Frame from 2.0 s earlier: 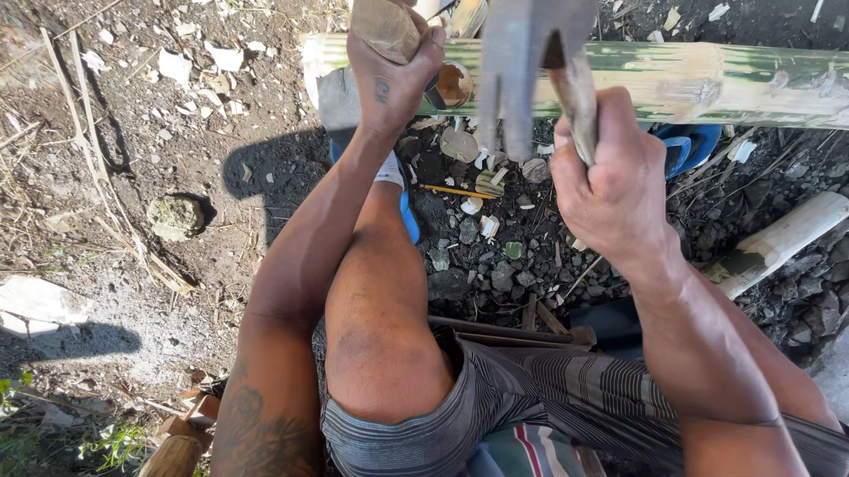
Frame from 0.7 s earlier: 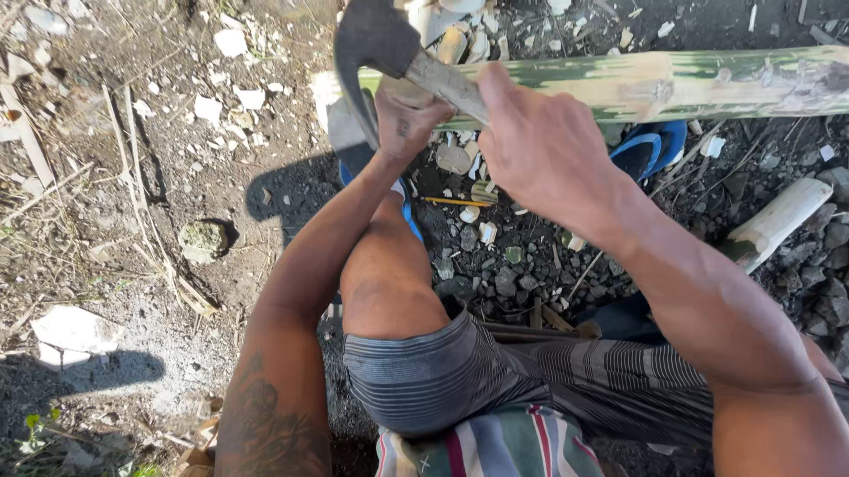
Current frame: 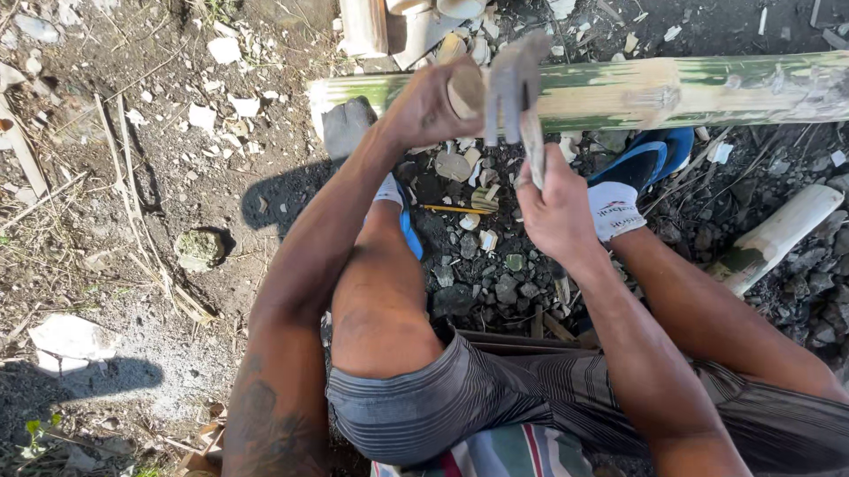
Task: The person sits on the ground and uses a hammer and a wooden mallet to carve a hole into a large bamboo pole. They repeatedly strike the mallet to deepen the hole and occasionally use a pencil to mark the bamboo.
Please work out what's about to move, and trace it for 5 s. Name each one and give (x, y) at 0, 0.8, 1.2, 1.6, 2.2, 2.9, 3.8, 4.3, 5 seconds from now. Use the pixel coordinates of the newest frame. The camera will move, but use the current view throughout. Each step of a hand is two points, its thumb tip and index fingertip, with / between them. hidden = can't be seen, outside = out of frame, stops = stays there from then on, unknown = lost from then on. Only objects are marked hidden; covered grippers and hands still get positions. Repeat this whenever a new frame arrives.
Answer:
claw hammer with wooden handle: (527, 117) (579, 129) (536, 88) (481, 93) (471, 109) (490, 125) (515, 131) (553, 65) (450, 92)
chisel with thick wooden handle: (462, 95) (462, 70) (445, 70) (439, 95) (445, 118) (405, 81) (400, 52) (436, 52) hidden
left hand: (484, 116)/(473, 66) (489, 78)/(483, 46) (486, 87)/(475, 42) (477, 99)/(468, 71) (471, 124)/(463, 84) (432, 101)/(428, 85) (407, 53)/(400, 26) (468, 65)/(445, 31) (456, 105)/(441, 71)
right hand: (524, 177)/(529, 167) (557, 173)/(566, 172) (548, 143)/(562, 127) (529, 143)/(542, 131) (518, 156)/(525, 129) (513, 180)/(526, 161) (516, 166)/(527, 159) (545, 111)/(556, 97) (492, 140)/(504, 109)

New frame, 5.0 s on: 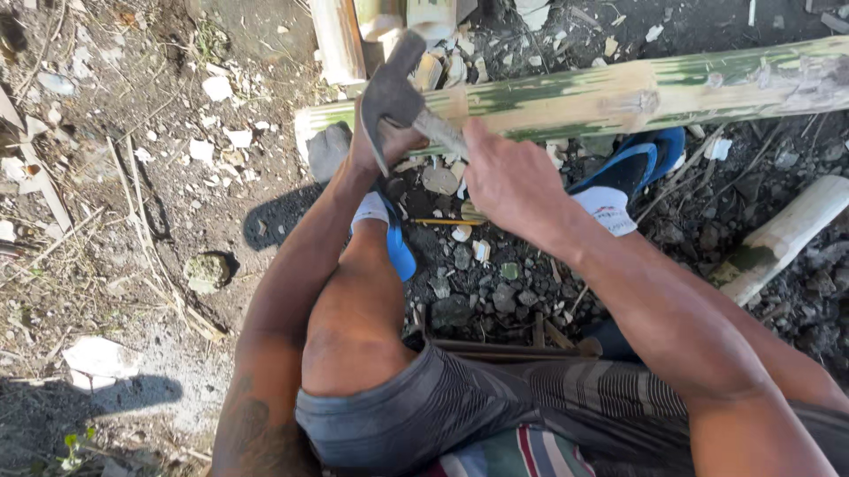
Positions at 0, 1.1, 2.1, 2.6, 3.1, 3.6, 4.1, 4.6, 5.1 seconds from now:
claw hammer with wooden handle: (424, 119) (488, 36) (482, 65) (463, 125) (511, 132) (511, 134) (395, 107) (411, 122) (432, 127)
chisel with thick wooden handle: hidden hidden hidden hidden (447, 105) (353, 106) (383, 123) (402, 133) (413, 143)
left hand: (436, 128)/(420, 96) (397, 80)/(409, 73) (434, 141)/(424, 125) (425, 157)/(422, 137) (464, 125)/(454, 87) (374, 89)/(364, 93) (416, 119)/(402, 107) (435, 128)/(421, 107) (438, 125)/(419, 102)
right hand: (469, 163)/(478, 133) (518, 118)/(533, 101) (507, 152)/(520, 132) (483, 180)/(494, 156) (505, 177)/(512, 171) (499, 168)/(506, 165) (457, 139)/(459, 113) (465, 154)/(469, 125) (485, 170)/(489, 143)

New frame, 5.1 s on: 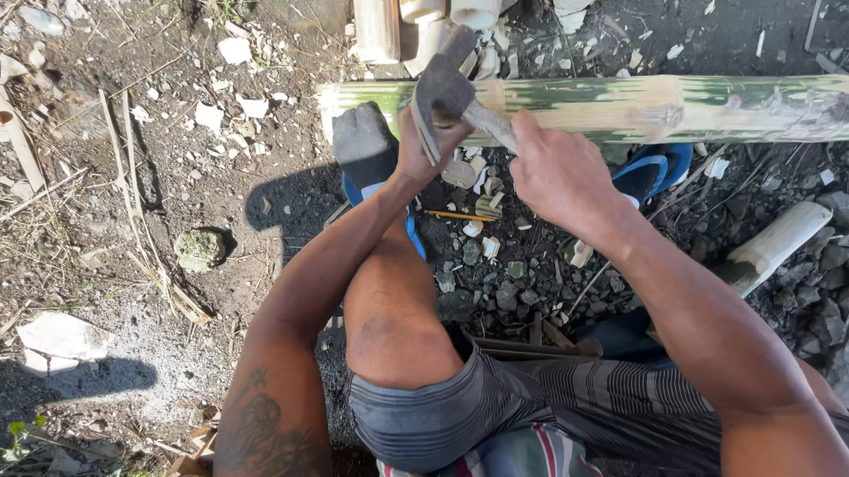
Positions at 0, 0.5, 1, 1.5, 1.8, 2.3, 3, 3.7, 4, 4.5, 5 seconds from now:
claw hammer with wooden handle: (472, 113) (472, 132) (530, 163) (594, 179) (499, 202) (546, 241) (562, 278) (587, 363) (568, 300) (483, 224) (470, 205)
chisel with thick wooden handle: (439, 129) (448, 140) (453, 149) (453, 156) (432, 109) (482, 155) (477, 191) (463, 181) stops
left hand: (470, 113)/(452, 88) (467, 132)/(458, 116) (485, 159)/(476, 138) (474, 175)/(474, 155) (457, 122)/(439, 108) (492, 180)/(499, 137) (473, 211)/(497, 179) (478, 203)/(476, 176) (471, 204)/(471, 176) (466, 207)/(464, 169) (471, 188)/(477, 147)
right hand: (521, 160)/(528, 134) (519, 178)/(528, 158) (531, 198)/(549, 175) (555, 205)/(577, 188) (510, 231)/(519, 209) (530, 253)/(545, 247) (530, 266)/(538, 252) (543, 327)/(544, 295) (525, 281)/(541, 277) (490, 235)/(506, 236) (481, 220)/(490, 205)

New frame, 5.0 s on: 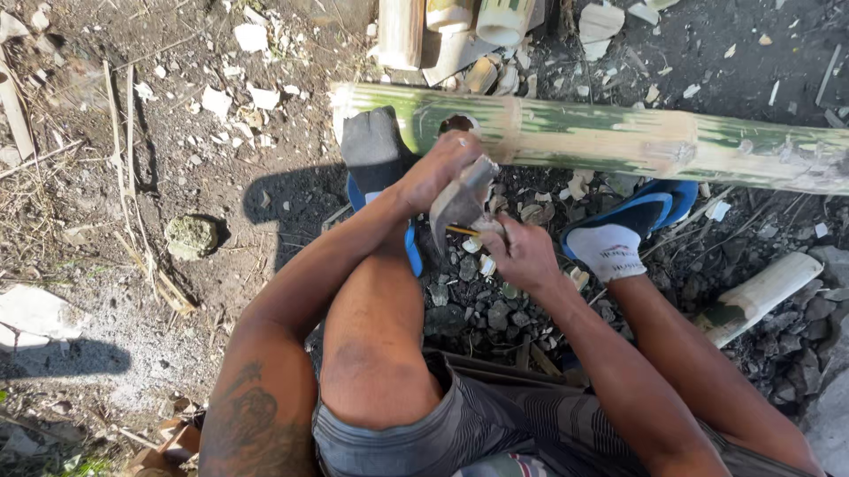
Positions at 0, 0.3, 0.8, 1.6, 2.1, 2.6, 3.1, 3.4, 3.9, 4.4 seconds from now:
claw hammer with wooden handle: (475, 216) (498, 260) (500, 277) (565, 280) (559, 319) (504, 218) (508, 266) (505, 269) (474, 242) (463, 268)
chisel with thick wooden handle: (466, 189) (466, 190) (464, 198) (468, 180) (467, 165) (465, 158) (453, 214) (445, 180) (450, 176) (449, 164)
left hand: (479, 201)/(490, 161) (464, 235)/(491, 221) (468, 233)/(491, 210) (479, 203)/(486, 164) (478, 188)/(482, 150) (476, 178)/(478, 139) (452, 223)/(471, 212) (440, 191)/(463, 187) (441, 190)/(470, 175) (456, 180)/(474, 153)
right hand: (484, 232)/(494, 218) (502, 277)/(520, 272) (500, 295)/(515, 279) (512, 271)/(525, 255) (512, 269)/(514, 241) (505, 237)/(500, 236) (512, 283)/(511, 278) (505, 285)/(514, 282) (477, 259)/(508, 253) (475, 287)/(500, 275)

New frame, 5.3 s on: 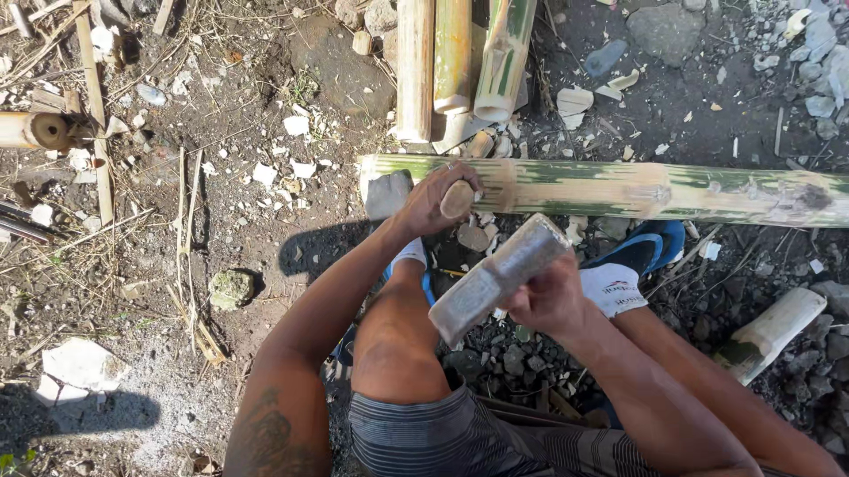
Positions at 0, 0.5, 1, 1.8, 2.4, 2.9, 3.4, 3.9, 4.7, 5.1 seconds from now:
claw hammer with wooden handle: (511, 278) (504, 240) (550, 278) (494, 322) (489, 293) (469, 338) (502, 319) (497, 270) (481, 329) (481, 335)
chisel with thick wooden handle: (458, 195) (464, 204) (419, 95) (463, 237) (465, 224) (470, 235) (480, 240) (475, 239) (469, 238) (466, 234)
left hand: (470, 214)/(474, 182) (490, 217)/(479, 193) (450, 103)/(424, 74) (452, 253)/(476, 252) (449, 257)/(479, 245) (466, 254)/(493, 236) (474, 254)/(497, 237) (474, 242)/(503, 227) (457, 253)/(482, 241) (455, 257)/(477, 239)
right hand: (494, 262)/(501, 254) (512, 261)/(516, 260) (552, 296)/(554, 308) (500, 341)/(528, 332) (497, 310)/(531, 307) (486, 357)/(516, 339) (500, 329)/(533, 316) (507, 288)/(530, 291) (492, 346)/(527, 338) (490, 353)/(519, 337)

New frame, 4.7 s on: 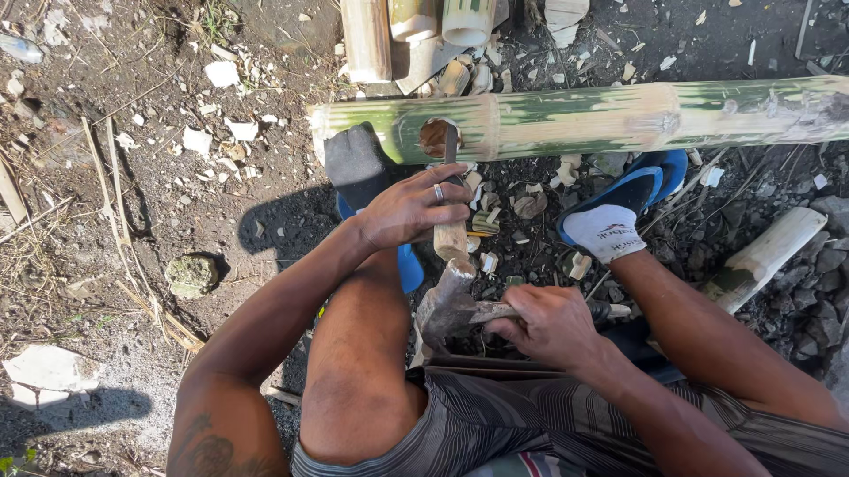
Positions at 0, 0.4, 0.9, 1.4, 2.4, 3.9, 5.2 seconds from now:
claw hammer with wooden handle: (471, 311) (471, 321) (467, 312) (475, 311) (489, 348) (501, 281) (517, 366)
chisel with thick wooden handle: (450, 209) (445, 206) (446, 205) (445, 204) (454, 195) (435, 206) (455, 190)
left hand: (439, 227)/(464, 213) (437, 231)/(458, 213) (447, 233)/(458, 214) (448, 227)/(459, 205) (460, 214)/(471, 184) (434, 228)/(448, 211) (449, 208)/(469, 189)
right hand: (484, 330)/(521, 316) (482, 341)/(512, 318) (478, 334)/(511, 315) (480, 327)/(518, 310) (497, 364)/(516, 325) (506, 303)/(522, 298) (490, 315)/(508, 309)

